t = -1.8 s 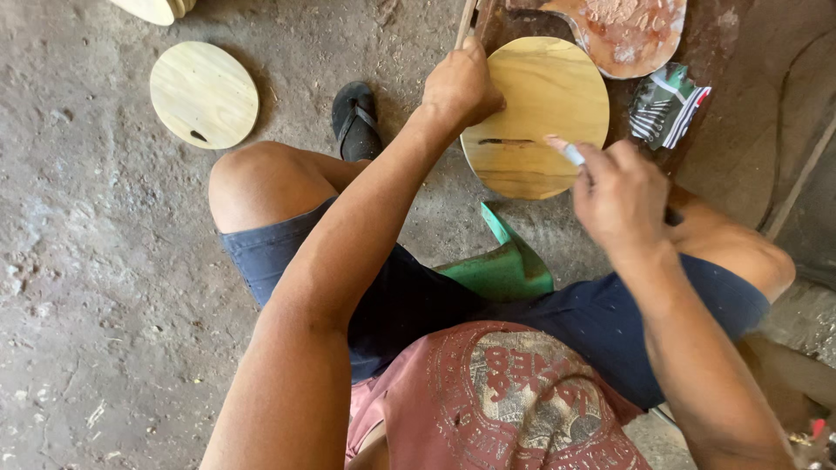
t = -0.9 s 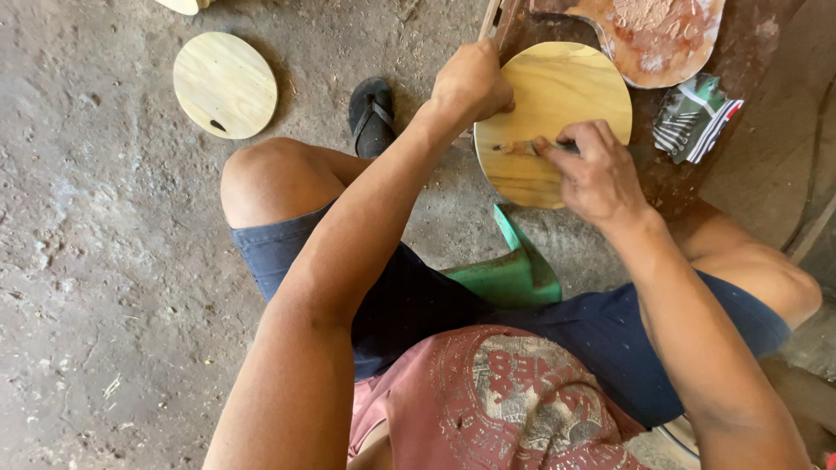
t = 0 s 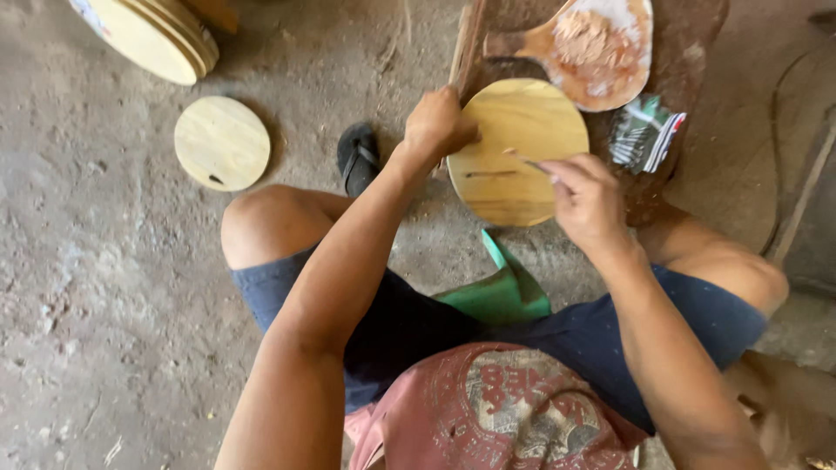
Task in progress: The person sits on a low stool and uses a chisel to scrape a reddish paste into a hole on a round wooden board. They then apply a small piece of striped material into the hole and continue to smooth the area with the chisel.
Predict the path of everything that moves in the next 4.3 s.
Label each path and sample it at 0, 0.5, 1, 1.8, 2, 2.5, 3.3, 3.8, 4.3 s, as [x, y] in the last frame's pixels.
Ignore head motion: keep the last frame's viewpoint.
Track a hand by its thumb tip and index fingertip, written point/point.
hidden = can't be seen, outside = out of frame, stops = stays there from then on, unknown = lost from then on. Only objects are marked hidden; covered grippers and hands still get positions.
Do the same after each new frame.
round wooden board with a long crack: [517, 151] [500, 177] [500, 177] [508, 163] stops
flat metal chisel: [551, 172] [588, 92] [572, 104] [514, 178] [535, 180] [512, 190] [538, 180] [540, 183] [533, 188]
left hand: [474, 130]/[456, 109] [483, 89]/[480, 65] [477, 90]/[479, 65] [477, 137]/[448, 110] [466, 130]/[450, 102] stops
right hand: [559, 177]/[547, 162] [590, 93]/[583, 73] [570, 98]/[556, 87] [524, 189]/[494, 181] [538, 188]/[511, 179] [518, 203]/[492, 192] [539, 191]/[521, 180] [542, 191]/[519, 183] [540, 196]/[516, 188]

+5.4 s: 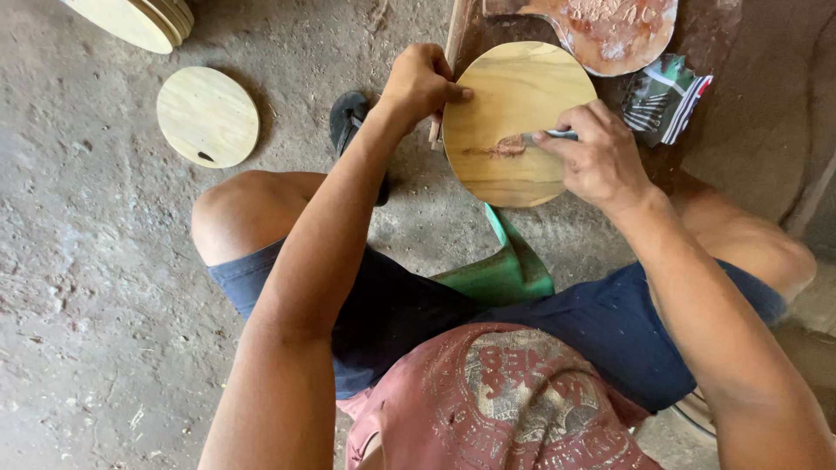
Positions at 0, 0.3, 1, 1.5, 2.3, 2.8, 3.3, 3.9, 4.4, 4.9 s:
flat metal chisel: [562, 134] [576, 160] [488, 186] [550, 163] [532, 133] [520, 149] [553, 151] [555, 123] [541, 147] [557, 168]
right hand: [553, 141]/[539, 144] [578, 164]/[566, 146] [481, 191]/[484, 169] [556, 164]/[546, 146] [518, 138]/[504, 136] [523, 159]/[494, 150] [558, 152]/[539, 144] [562, 128]/[540, 129] [536, 158]/[520, 149] [558, 162]/[559, 160]

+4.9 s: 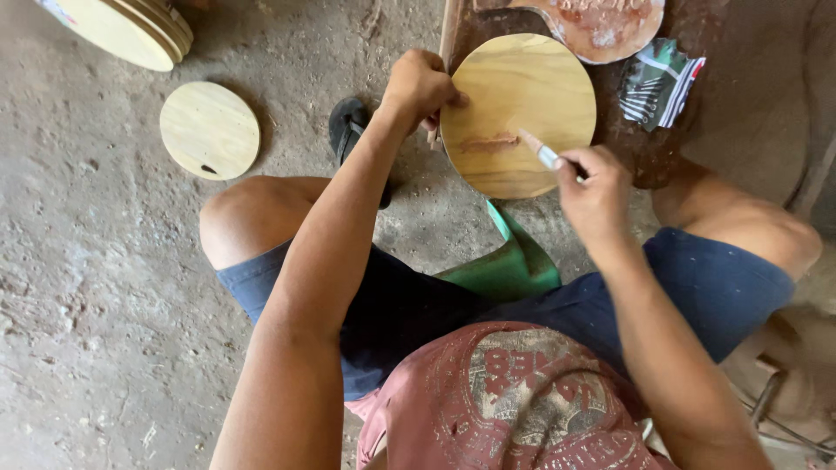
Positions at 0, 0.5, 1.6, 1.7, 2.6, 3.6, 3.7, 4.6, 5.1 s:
flat metal chisel: [559, 164] [562, 168] [623, 50] stops
green printed plastic wrapper: [660, 85] [660, 85] [660, 85] [660, 85] [726, 135] [530, 236] [531, 238] [531, 217] [539, 203]
left hand: [461, 96]/[449, 93] [461, 97]/[447, 91] outside outside [524, 174]/[506, 158] [518, 203]/[516, 198] [516, 196]/[514, 193] [521, 191]/[513, 189] [524, 197]/[512, 191]
right hand: [560, 159]/[561, 157] [562, 165]/[568, 167] [643, 17]/[651, 11] [646, 49]/[662, 32] [722, 133]/[739, 120] [540, 204]/[543, 190] [536, 210]/[541, 193] [533, 205]/[553, 203] [532, 200]/[543, 187]

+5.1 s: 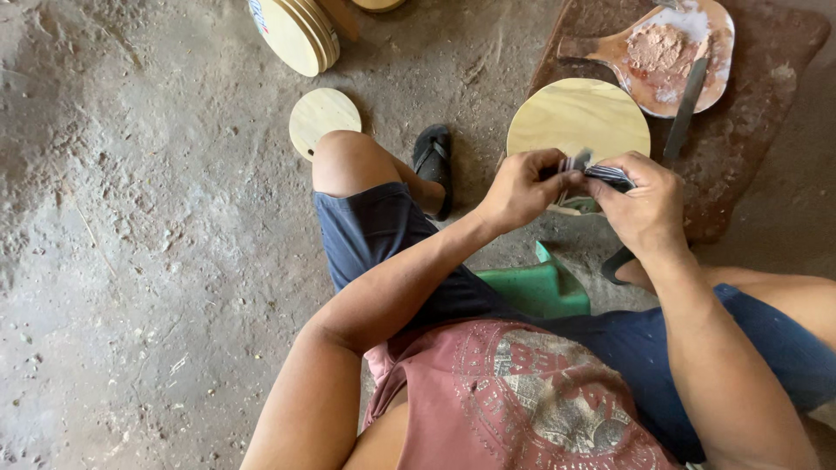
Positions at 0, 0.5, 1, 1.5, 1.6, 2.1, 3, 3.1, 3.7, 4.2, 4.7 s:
green printed plastic wrapper: [590, 184] [592, 181] [597, 183] [639, 189] [692, 171] [712, 178] [690, 176] stops
narrow striped plastic strip: hidden [561, 161] [576, 166] [518, 123] [505, 105] [559, 151] [577, 171] [582, 153] [564, 147] stops
left hand: [578, 179]/[569, 178] [569, 166]/[564, 174] [570, 172]/[565, 177] [511, 117]/[514, 127] [498, 101]/[499, 113] [550, 150]/[550, 155] [555, 178]/[550, 179] [547, 161]/[546, 161] [534, 146]/[522, 144] stops
right hand: [585, 181]/[596, 169] [575, 187]/[590, 168] [580, 187]/[593, 175] [624, 181]/[635, 178] [689, 166]/[700, 161] [728, 162]/[793, 145] [599, 166]/[604, 163] [608, 154]/[611, 157] [585, 152]/[596, 160] [584, 153]/[596, 160] [586, 157]/[604, 143]

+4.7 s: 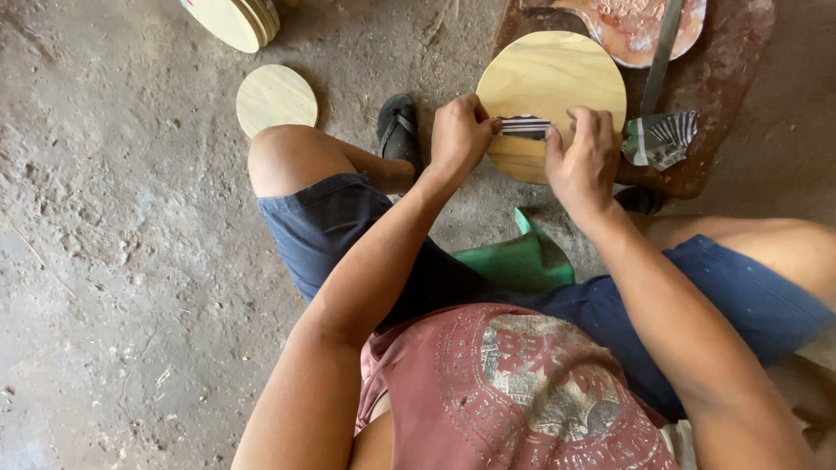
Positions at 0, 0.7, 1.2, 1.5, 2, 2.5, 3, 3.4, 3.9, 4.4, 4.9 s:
left hand: [499, 122]/[483, 120] [496, 115]/[470, 119] [499, 183]/[512, 128] [478, 171]/[499, 123] [487, 162]/[504, 111] [455, 138]/[453, 106] [491, 116]/[476, 134] [484, 101]/[474, 125] [481, 112]/[475, 127] [487, 174]/[521, 131] [410, 157]/[413, 113]
right hand: [552, 131]/[570, 115] [525, 179]/[542, 124] [510, 185]/[526, 129] [520, 185]/[533, 130] [510, 166]/[513, 123] [570, 155]/[583, 138] [506, 180]/[519, 123] [551, 152]/[575, 107] [539, 174]/[556, 134] [505, 200]/[522, 138] [540, 187]/[523, 151]

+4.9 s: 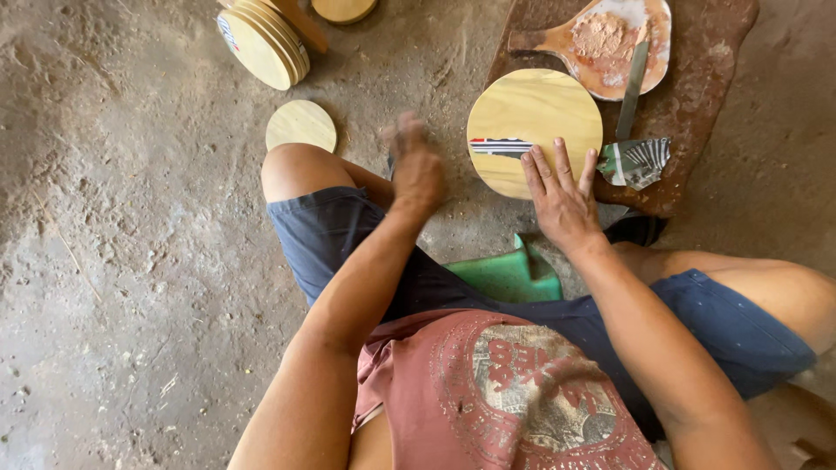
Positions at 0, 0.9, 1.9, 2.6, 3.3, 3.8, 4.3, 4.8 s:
round wooden board with a long crack: [536, 133] [523, 138] [244, 30] [230, 36] stops
round wooden board with a dark knot hole: [300, 132] [300, 132] [300, 132] [300, 132] [299, 117] [350, 86] [493, 150] [509, 155]
left hand: [423, 161]/[427, 121] [477, 167]/[483, 165] [249, 53]/[245, 65] [307, 162]/[300, 180] [285, 134]/[268, 134] [337, 159]/[348, 148] [449, 167]/[433, 152] [448, 132]/[455, 125]
right hand: [542, 192]/[527, 157] [548, 186]/[533, 157] [457, 121]/[464, 93] [447, 124]/[448, 96] [458, 126]/[455, 98] [469, 91]/[428, 101] [584, 118]/[536, 155] [562, 159]/[567, 152]

